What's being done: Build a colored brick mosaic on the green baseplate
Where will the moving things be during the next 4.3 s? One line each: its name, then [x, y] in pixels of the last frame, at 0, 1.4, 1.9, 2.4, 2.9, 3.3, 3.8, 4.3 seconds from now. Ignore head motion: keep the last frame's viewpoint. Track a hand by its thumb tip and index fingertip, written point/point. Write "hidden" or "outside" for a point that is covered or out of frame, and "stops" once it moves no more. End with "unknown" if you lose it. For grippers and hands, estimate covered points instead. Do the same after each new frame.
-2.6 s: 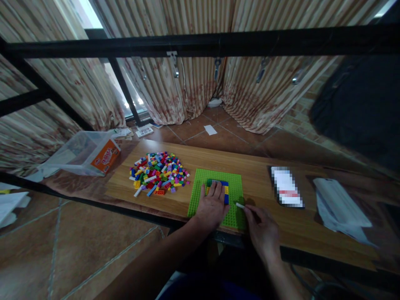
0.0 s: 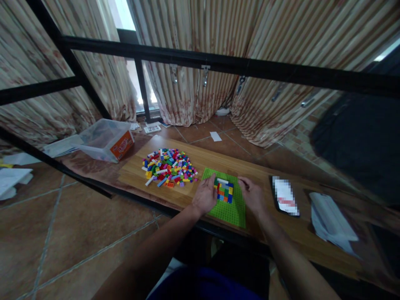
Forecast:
long light blue brick: [161, 182] hidden hidden [204, 184] [212, 181] [213, 182] hidden hidden
left hand: [215, 190]/[216, 175] [158, 184]/[161, 182] [159, 185]/[160, 183] [203, 189]/[205, 190] [212, 183]/[210, 186] [217, 185]/[214, 184] [219, 187]/[216, 180] [219, 188]/[217, 184]
right hand: [240, 182]/[236, 180] [246, 193]/[244, 191] stops

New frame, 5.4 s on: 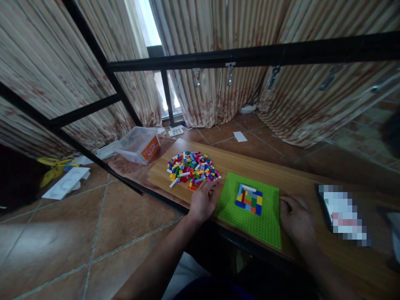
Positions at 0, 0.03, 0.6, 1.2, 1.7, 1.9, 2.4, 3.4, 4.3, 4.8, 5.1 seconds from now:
orange brick: [193, 188] [193, 188] [193, 187] [230, 193] [234, 190] [238, 190] [245, 188] [245, 189] hidden hidden hidden
left hand: [215, 192]/[218, 183] [211, 191]/[213, 183] [197, 189]/[196, 184] [232, 192]/[232, 194] [236, 190]/[237, 187] [239, 190]/[241, 188] [247, 186]/[251, 185] [245, 188]/[244, 183] [247, 186]/[249, 185] stops

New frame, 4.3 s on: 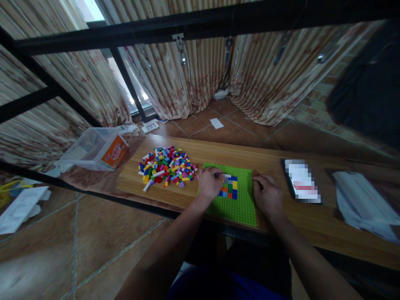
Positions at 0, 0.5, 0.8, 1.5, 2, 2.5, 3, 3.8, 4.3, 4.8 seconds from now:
small red brick: hidden hidden hidden hidden [176, 176] [216, 189] [223, 183] [230, 181] stops
left hand: [222, 175]/[223, 173] [221, 175]/[223, 175] [222, 176]/[224, 173] [174, 185]/[178, 179] [176, 180]/[178, 172] [222, 194]/[220, 187] [226, 189]/[228, 181] [234, 186]/[233, 179] [229, 184]/[226, 175] [226, 175]/[226, 172]

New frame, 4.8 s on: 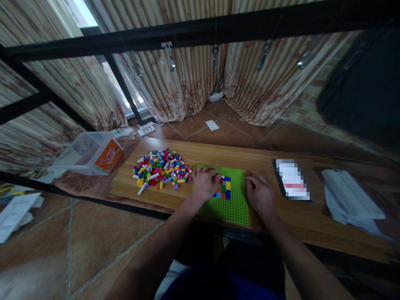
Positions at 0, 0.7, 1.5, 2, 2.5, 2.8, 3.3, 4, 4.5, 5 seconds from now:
small purple brick: hidden hidden hidden [175, 187] [175, 188] [176, 189] [196, 201] [216, 185] stops
left hand: [220, 176]/[219, 174] [221, 177]/[221, 177] [176, 191]/[180, 190] [169, 189]/[172, 190] stops
right hand: [248, 181]/[244, 181] [248, 181]/[244, 181] [248, 183]/[244, 182] [241, 178]/[239, 177] [175, 191]/[173, 186] [175, 191]/[174, 190] [195, 203]/[194, 201] [215, 186]/[215, 183] [213, 186]/[214, 183] [217, 184]/[219, 181]

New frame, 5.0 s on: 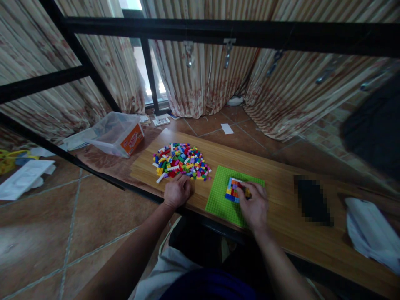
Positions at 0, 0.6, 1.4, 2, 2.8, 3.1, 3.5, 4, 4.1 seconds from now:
narrow yellow brick: hidden hidden [199, 179] [199, 179] [199, 182] [206, 196] [233, 190] [232, 188] [232, 187]
right hand: [240, 188]/[240, 185] [235, 183]/[245, 177] [243, 183]/[249, 177] [201, 181]/[198, 177] [202, 182]/[201, 182] [209, 200]/[206, 200] [233, 195]/[234, 195] [229, 191]/[230, 193] [229, 191]/[229, 193]

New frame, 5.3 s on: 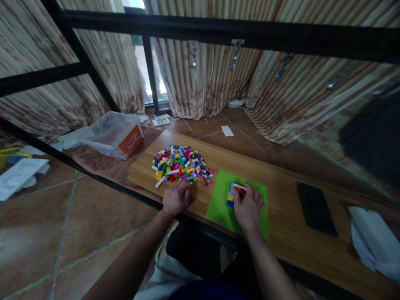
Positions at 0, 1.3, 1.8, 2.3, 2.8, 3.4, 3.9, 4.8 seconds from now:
small lilac brick: hidden hidden hidden hidden [192, 167] [238, 194] [250, 199] [246, 194]
right hand: [235, 190]/[244, 184] [240, 209]/[252, 192] [240, 196]/[242, 186] [211, 175]/[207, 168] [192, 166]/[190, 166] [240, 194]/[236, 189] [250, 199]/[249, 195] [248, 194]/[245, 192]

